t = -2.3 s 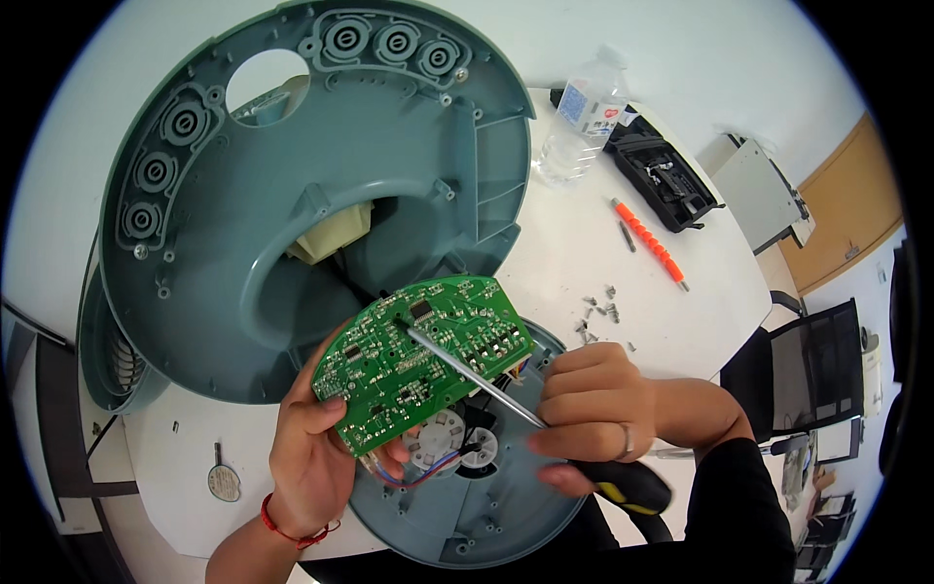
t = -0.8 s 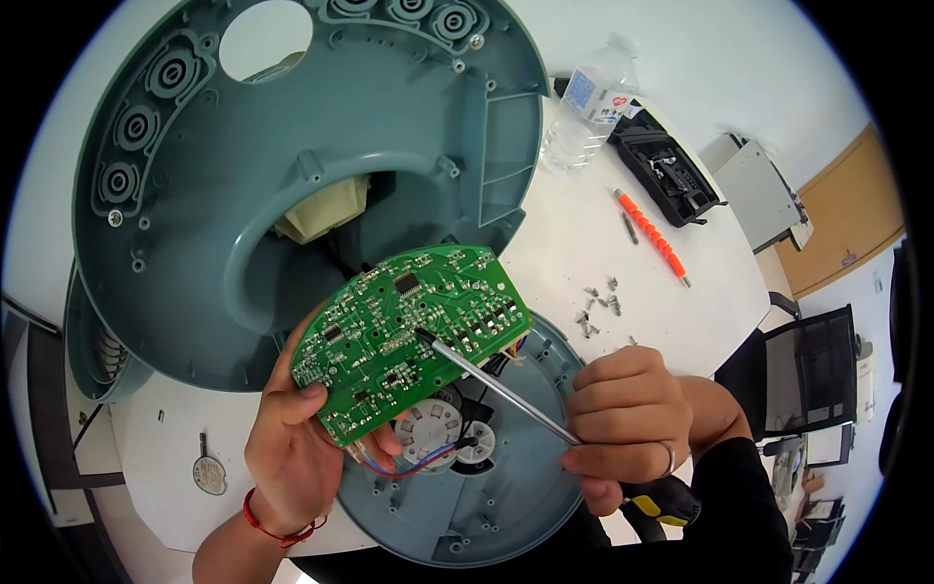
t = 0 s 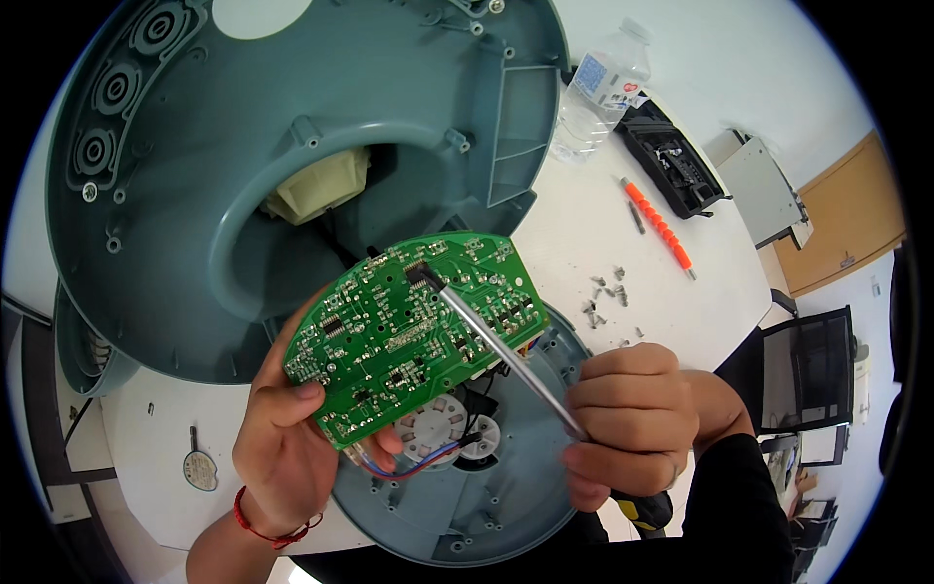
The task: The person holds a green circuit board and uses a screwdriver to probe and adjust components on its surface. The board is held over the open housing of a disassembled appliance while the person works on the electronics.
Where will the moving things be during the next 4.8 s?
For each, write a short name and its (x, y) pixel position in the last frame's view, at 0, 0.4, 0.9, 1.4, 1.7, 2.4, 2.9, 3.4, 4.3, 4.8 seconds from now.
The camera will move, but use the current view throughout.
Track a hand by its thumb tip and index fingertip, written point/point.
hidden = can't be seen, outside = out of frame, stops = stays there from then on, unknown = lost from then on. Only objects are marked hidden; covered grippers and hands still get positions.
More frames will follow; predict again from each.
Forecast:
screwdriver with black and yellow handle: (560, 410) (552, 398) (554, 391) (554, 397) (551, 387) (512, 422) (514, 427) (541, 472) (527, 462) (543, 454)
left hand: (302, 389)/(346, 294) (306, 394)/(350, 296) (307, 377)/(349, 290) (308, 373)/(347, 289) (314, 371)/(350, 290) (341, 386)/(356, 295) (339, 387)/(356, 296) (324, 379)/(351, 289) (325, 397)/(355, 299) (320, 389)/(351, 295)
right hand: (573, 471)/(579, 443) (570, 445)/(566, 425) (562, 437)/(562, 422) (563, 434)/(561, 425) (560, 419)/(556, 412) (523, 475)/(525, 468) (534, 489)/(536, 475) (559, 524)/(564, 499) (543, 485)/(550, 487) (559, 471)/(563, 476)

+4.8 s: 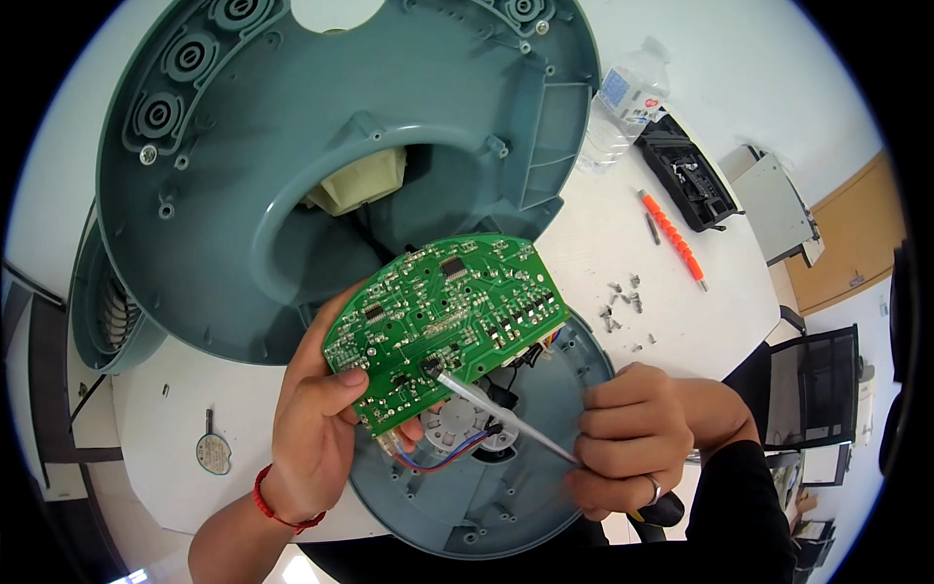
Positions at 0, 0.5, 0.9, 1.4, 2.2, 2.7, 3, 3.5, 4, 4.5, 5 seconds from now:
green circuit board: (441, 327) (439, 325) (436, 324) (428, 316) (419, 316) (424, 317) stops
screwdriver with black and yellow handle: (559, 448) (545, 450) (534, 449) (582, 414) (591, 411) (571, 432) (587, 418) (568, 441) (569, 437) (572, 432) (562, 436)
left hand: (352, 372)/(382, 287) (350, 371)/(381, 286) (349, 371)/(379, 286) (331, 363)/(364, 287) (324, 363)/(355, 289) (328, 362)/(360, 288) stops
right hand: (574, 465)/(577, 470) (561, 461)/(567, 471) (554, 472)/(559, 464) (586, 463)/(592, 425) (602, 439)/(602, 427) (582, 480)/(586, 449) (588, 438)/(599, 435) (584, 481)/(590, 455) (583, 472)/(591, 452) (580, 444)/(593, 448) (571, 475)/(581, 451)

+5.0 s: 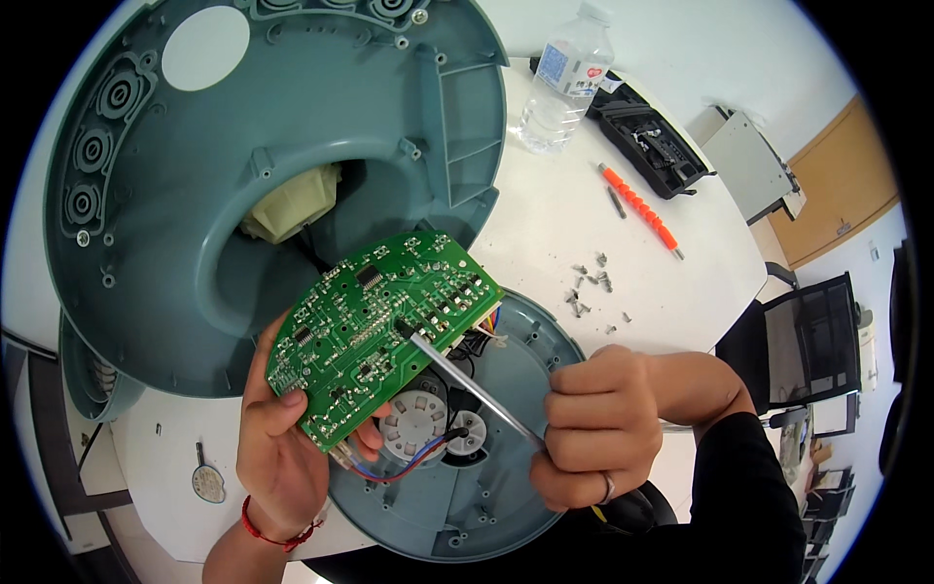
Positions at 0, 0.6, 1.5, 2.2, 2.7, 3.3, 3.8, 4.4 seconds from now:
screwdriver with black and yellow handle: (531, 435) (532, 427) (530, 415) (537, 418) (545, 427) (536, 430) (548, 419) (552, 415)
right hand: (543, 475)/(554, 447) (541, 458)/(555, 441) (542, 472)/(550, 428) (551, 477)/(560, 430) (556, 463)/(565, 438) (552, 445)/(566, 441) (555, 464)/(566, 436) (558, 438)/(571, 433)

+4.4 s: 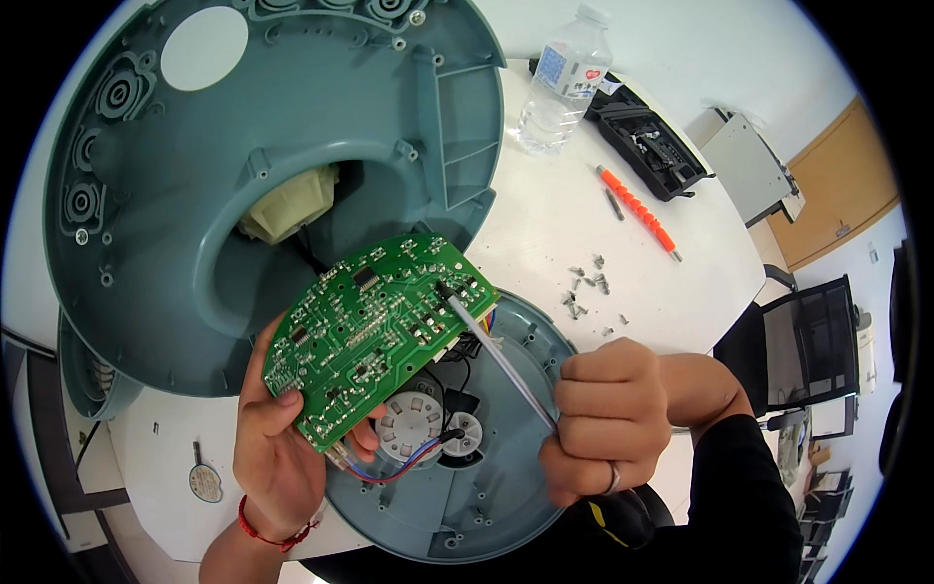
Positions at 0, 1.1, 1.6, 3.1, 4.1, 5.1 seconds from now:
screwdriver with black and yellow handle: (547, 418) (552, 410) (555, 409) (543, 437) (526, 444) (525, 450)
right hand: (553, 440)/(567, 436) (557, 445)/(563, 425) (557, 469)/(567, 422) (555, 506)/(563, 448) (546, 457)/(555, 465) (550, 463)/(556, 470)

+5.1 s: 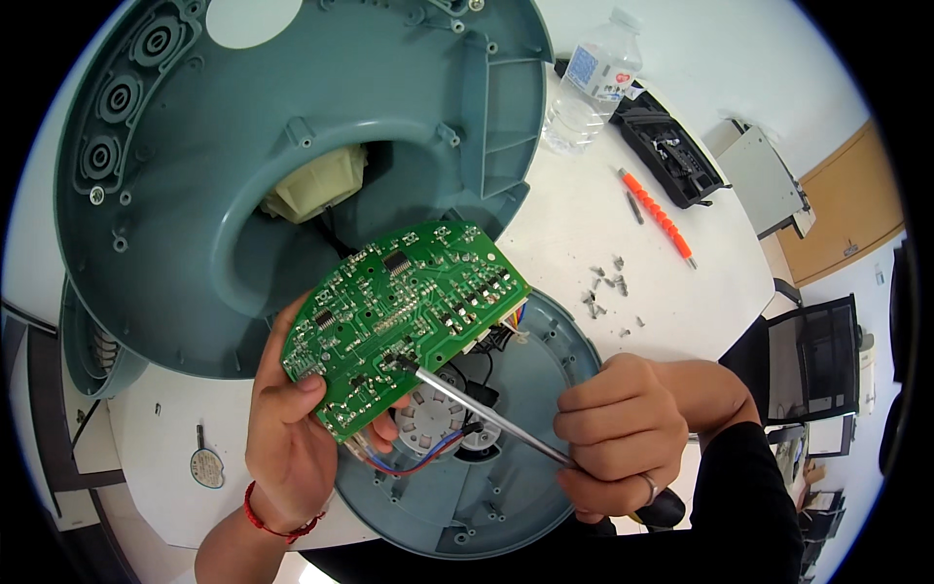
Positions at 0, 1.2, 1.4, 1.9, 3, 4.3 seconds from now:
screwdriver with black and yellow handle: (543, 445) (511, 441) (516, 439) (516, 419) (493, 448) (538, 409)
left hand: (306, 376)/(336, 292) (307, 371)/(337, 291) (306, 367)/(335, 289) (305, 368)/(340, 290) (331, 377)/(339, 295) (328, 378)/(351, 310)
right hand: (567, 459)/(573, 466) (539, 457)/(543, 459) (539, 452)/(541, 458) (529, 441)/(528, 444) (520, 467)/(519, 468) (552, 433)/(551, 422)

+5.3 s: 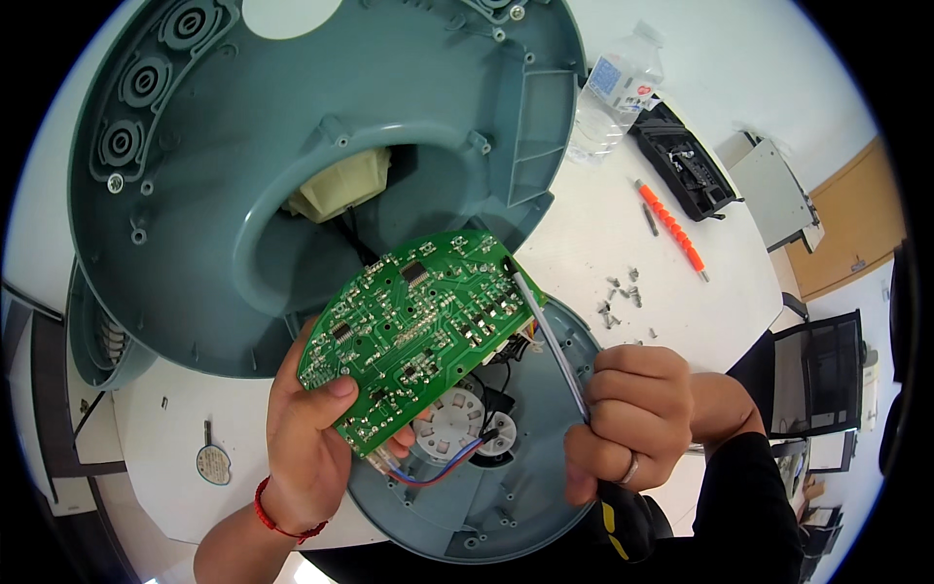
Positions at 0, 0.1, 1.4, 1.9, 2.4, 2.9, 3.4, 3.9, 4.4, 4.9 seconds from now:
screwdriver with black and yellow handle: (582, 410) (579, 408) (536, 416) (553, 400) (571, 407) (552, 423) (525, 448) (564, 426) (523, 456) (552, 448)
right hand: (577, 468)/(587, 424) (570, 468)/(583, 425) (543, 462)/(545, 445) (541, 449)/(556, 416) (575, 446)/(577, 419) (557, 460)/(568, 445) (543, 460)/(552, 464) (568, 458)/(577, 441) (537, 469)/(548, 464) (566, 509)/(564, 469)

